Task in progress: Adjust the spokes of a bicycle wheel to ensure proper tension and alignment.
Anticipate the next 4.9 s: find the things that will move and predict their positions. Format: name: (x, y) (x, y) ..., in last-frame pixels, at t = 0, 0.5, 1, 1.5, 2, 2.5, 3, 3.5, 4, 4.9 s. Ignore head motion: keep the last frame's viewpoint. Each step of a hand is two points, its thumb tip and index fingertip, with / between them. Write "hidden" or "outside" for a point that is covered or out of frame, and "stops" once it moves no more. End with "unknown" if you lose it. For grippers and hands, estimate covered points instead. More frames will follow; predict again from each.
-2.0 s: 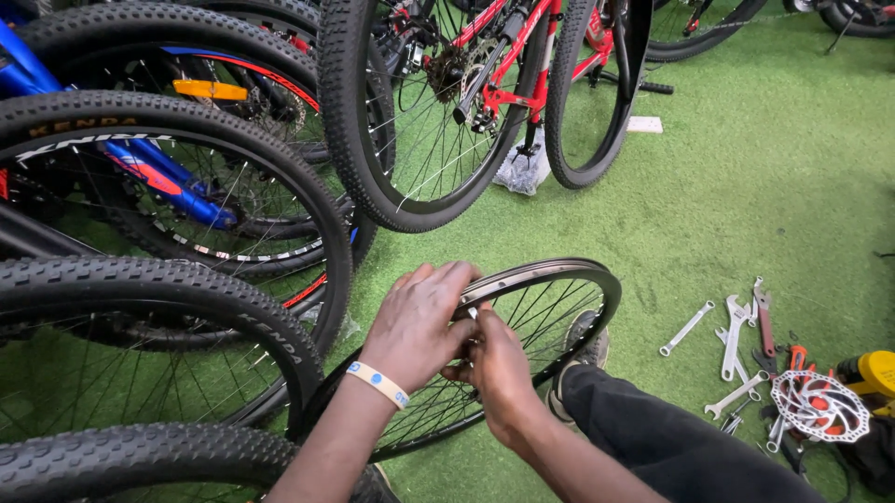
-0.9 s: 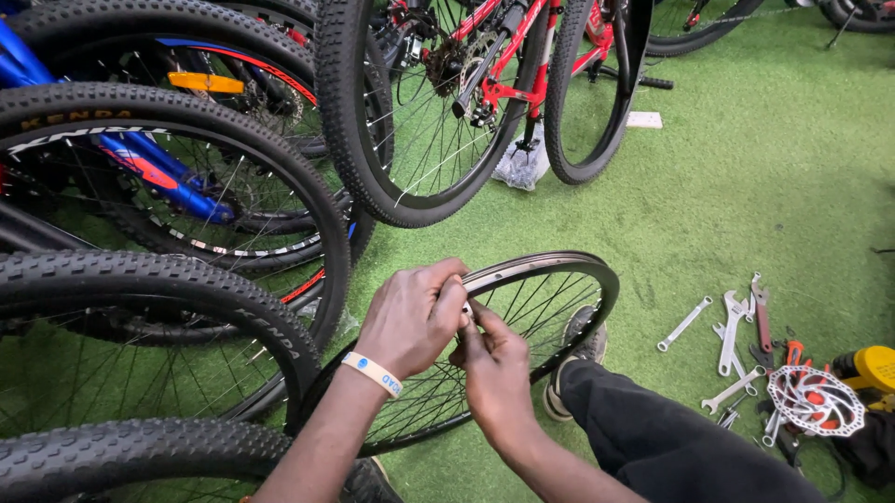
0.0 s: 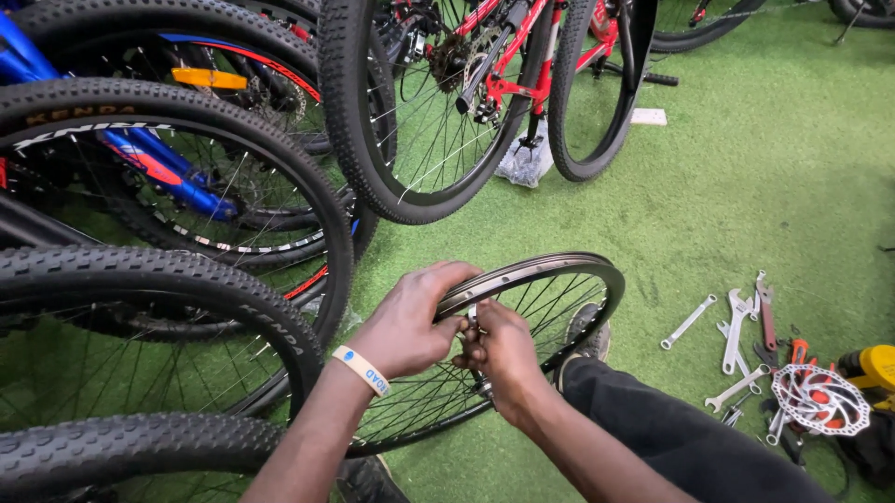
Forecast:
left hand: (460, 322)/(481, 274) (480, 308)/(465, 281) (469, 319)/(461, 300) (463, 322)/(473, 284) (473, 315)/(463, 290) (468, 308)/(464, 279) (475, 312)/(458, 307) (466, 327)/(488, 269) (489, 307)/(472, 279) (479, 319)/(484, 287)
right hand: (482, 305)/(469, 315) (481, 319)/(473, 304) (480, 316)/(464, 309) (486, 311)/(463, 316) (484, 309)/(469, 325) (463, 343)/(478, 297) (478, 316)/(462, 309) (489, 315)/(477, 302) (469, 338)/(472, 306) (496, 311)/(471, 312)

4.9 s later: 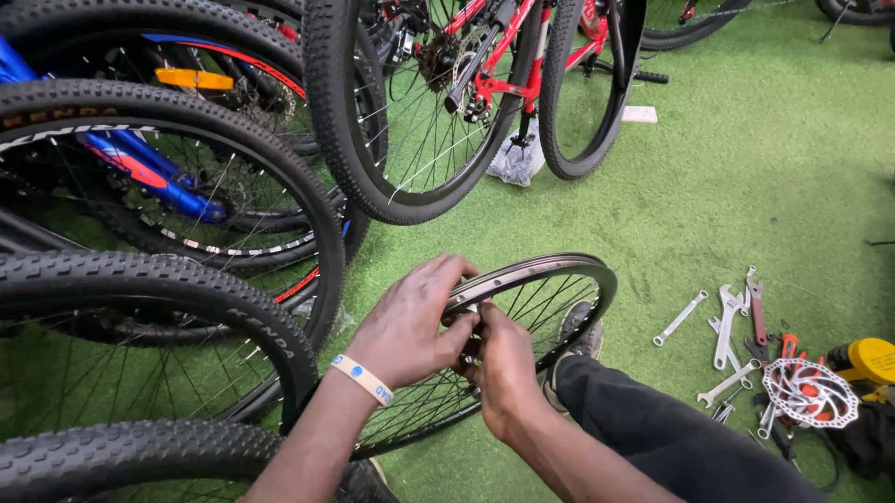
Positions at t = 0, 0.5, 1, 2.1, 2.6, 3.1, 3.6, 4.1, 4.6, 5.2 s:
small round silver spoke wrench: (474, 310) (471, 310) (468, 311) hidden hidden hidden (475, 307) (483, 296) (487, 295) (469, 299)
left hand: (470, 317)/(475, 284) (475, 306)/(460, 283) (470, 325)/(471, 284) (482, 305)/(454, 289) (464, 309)/(453, 284) (470, 305)/(449, 288) (447, 307)/(446, 284) (461, 305)/(444, 291) (458, 301)/(466, 284) (447, 308)/(452, 278)
right hand: (488, 308)/(463, 310) (463, 344)/(460, 309) (469, 315)/(464, 301) (469, 322)/(450, 313) (453, 332)/(468, 294) (469, 308)/(451, 326) (475, 314)/(467, 300) (478, 305)/(483, 286) (480, 311)/(489, 283) (469, 323)/(475, 288)

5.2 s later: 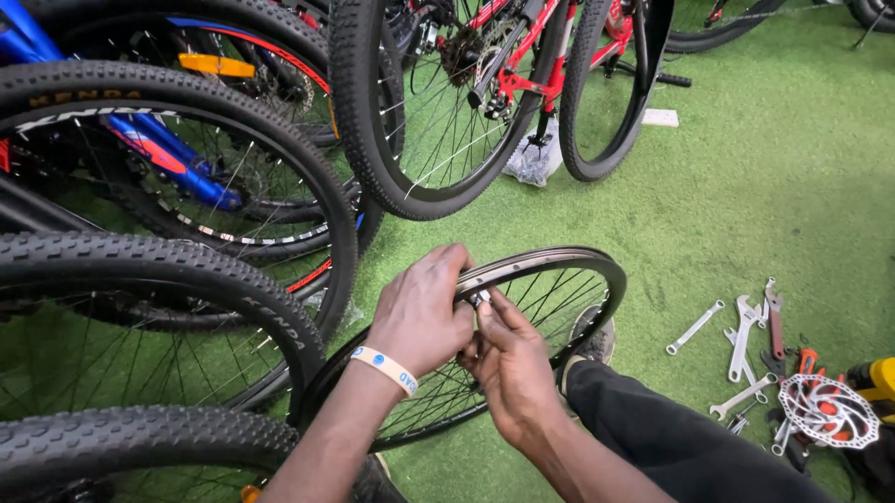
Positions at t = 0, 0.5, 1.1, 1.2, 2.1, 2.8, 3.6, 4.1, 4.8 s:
left hand: (459, 304)/(466, 274) (478, 288)/(471, 266) (491, 293)/(473, 273) (489, 293)/(471, 273) (493, 315)/(491, 279) (473, 311)/(477, 284) (484, 300)/(478, 277) (472, 321)/(489, 283) (484, 309)/(476, 290)
right hand: (480, 320)/(487, 286) (482, 312)/(469, 292) (476, 319)/(472, 295) (480, 316)/(474, 297) (493, 306)/(475, 294) (495, 303)/(472, 323) (478, 320)/(472, 292) (496, 309)/(488, 295) (484, 329)/(471, 304)

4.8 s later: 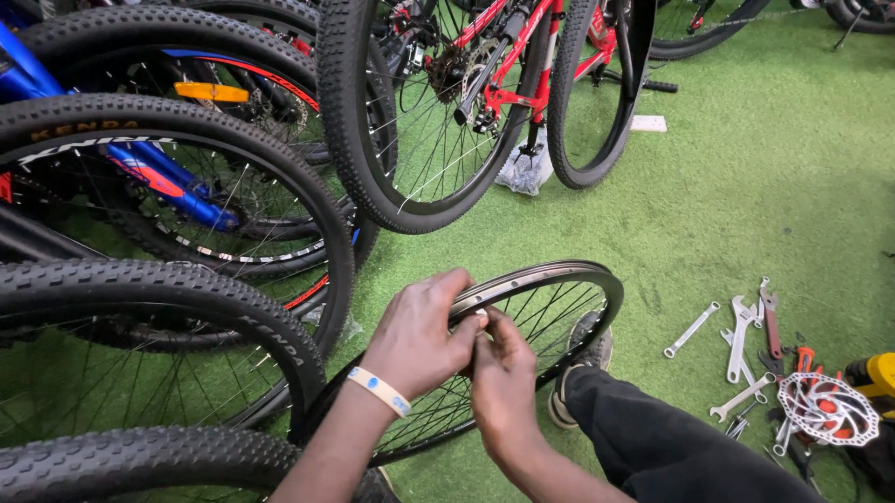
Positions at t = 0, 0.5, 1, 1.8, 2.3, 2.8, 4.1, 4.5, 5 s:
left hand: (475, 316)/(467, 298) (459, 327)/(478, 289) (473, 315)/(466, 289) (473, 314)/(474, 285) (470, 330)/(468, 297) (464, 324)/(467, 288) (460, 320)/(457, 295) (470, 310)/(459, 284) (458, 312)/(452, 286)
right hand: (477, 336)/(464, 312) (489, 313)/(467, 327) (464, 339)/(472, 306) (487, 330)/(482, 302) (478, 325)/(469, 306) (484, 314)/(462, 325) (451, 346)/(452, 301) (461, 338)/(452, 314) (486, 326)/(475, 312)

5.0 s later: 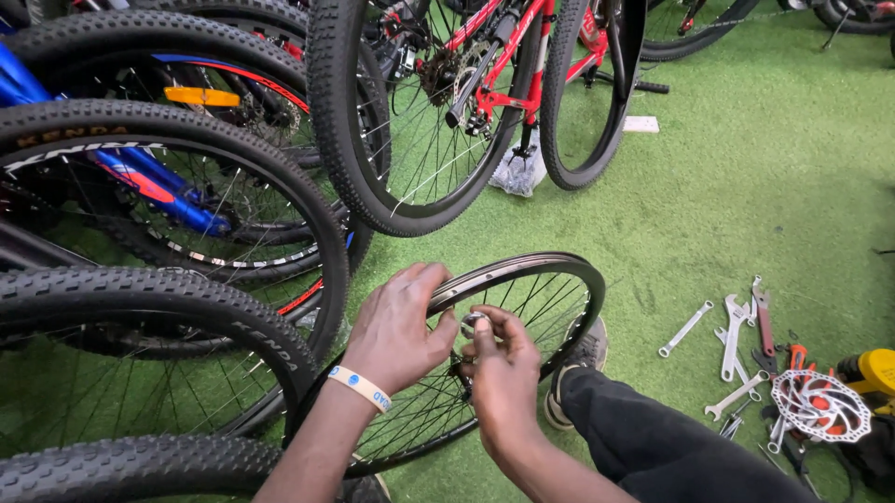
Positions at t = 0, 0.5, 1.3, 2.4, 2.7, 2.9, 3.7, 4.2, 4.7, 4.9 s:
small round silver spoke wrench: (473, 323) (482, 305) (463, 318) (460, 316) (458, 320) (464, 317) (470, 323) stops
left hand: (452, 312)/(446, 286) (446, 323)/(461, 288) (444, 321)/(442, 301) (453, 322)/(447, 296) (451, 328)/(447, 300) (459, 324)/(448, 301) (464, 329)/(454, 307) (470, 318)/(455, 299) (457, 326)/(453, 298) (458, 323)/(460, 301)
right hand: (480, 326)/(469, 313) (488, 307)/(486, 293) (474, 317)/(461, 317) (465, 316)/(463, 302) (462, 320)/(466, 301) (468, 318)/(472, 303) (475, 321)/(475, 310) (473, 316)/(470, 306) (448, 346)/(485, 308) (453, 339)/(442, 314)

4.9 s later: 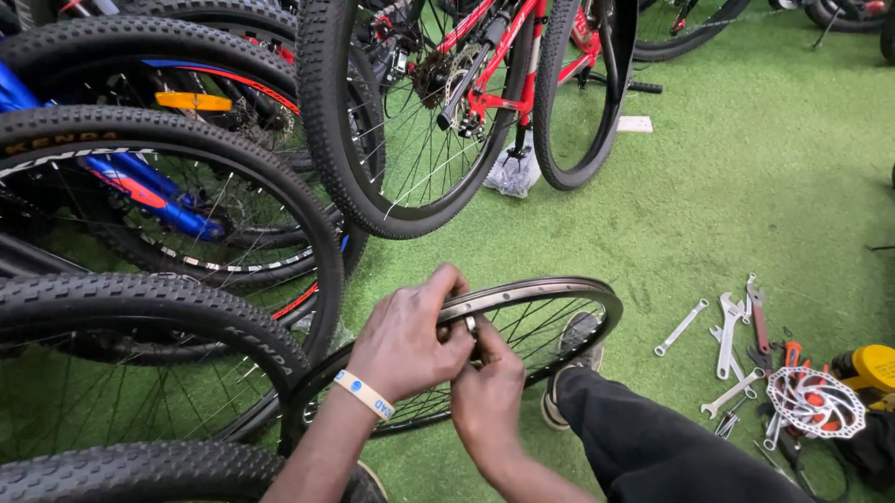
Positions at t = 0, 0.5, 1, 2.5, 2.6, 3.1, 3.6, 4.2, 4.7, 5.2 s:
small round silver spoke wrench: (470, 323) (460, 316) (465, 319) (454, 309) (458, 311) (470, 322) (461, 321) (458, 324) (469, 320) (466, 321)
left hand: (458, 325)/(459, 303) (451, 314)/(452, 293) (452, 316)/(459, 289) (454, 321)/(448, 287) (453, 318)/(453, 284) (462, 321)/(448, 296) (448, 324)/(454, 300) (457, 333)/(456, 304) (463, 323)/(463, 284) (459, 327)/(458, 300)
right hand: (453, 342)/(442, 317) (457, 341)/(453, 306) (474, 318)/(452, 324) (444, 346)/(432, 316) (445, 354)/(437, 318) (449, 345)/(459, 313) (456, 338)/(469, 308) (459, 331)/(462, 319) (467, 339)/(451, 318) (463, 328)/(446, 323)

